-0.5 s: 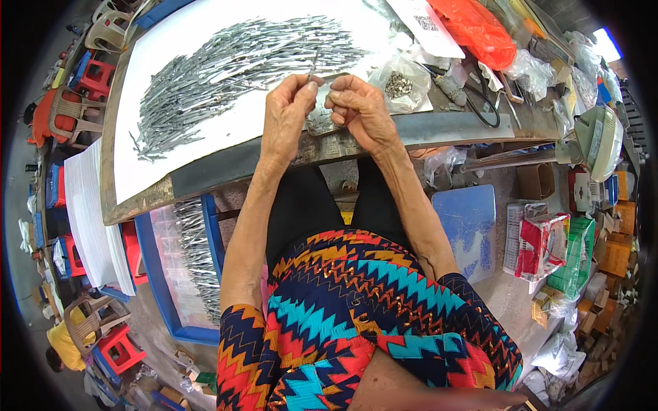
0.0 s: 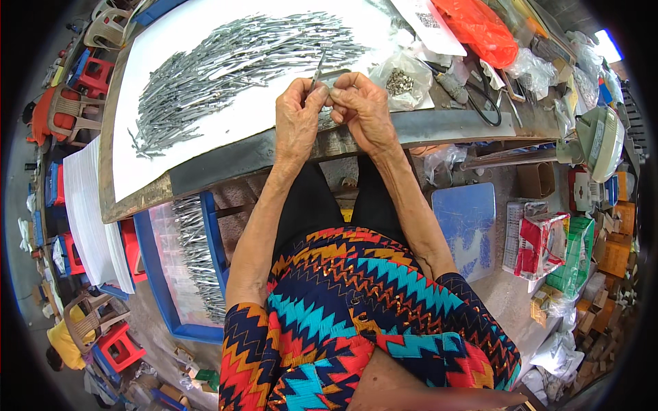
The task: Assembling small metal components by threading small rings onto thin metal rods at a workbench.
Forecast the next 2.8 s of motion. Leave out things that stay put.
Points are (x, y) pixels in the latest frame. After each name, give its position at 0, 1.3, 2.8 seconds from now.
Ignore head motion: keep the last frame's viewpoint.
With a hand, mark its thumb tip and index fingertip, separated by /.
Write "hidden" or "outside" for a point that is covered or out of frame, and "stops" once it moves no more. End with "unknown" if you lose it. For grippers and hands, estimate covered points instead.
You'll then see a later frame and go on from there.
thin metal rod: (317, 74) (320, 108) (328, 115)
left hand: (329, 87)/(329, 89) (314, 107)/(323, 111) (327, 122)/(327, 113)
right hand: (339, 89)/(339, 86) (333, 99)/(333, 98) (337, 108)/(336, 97)

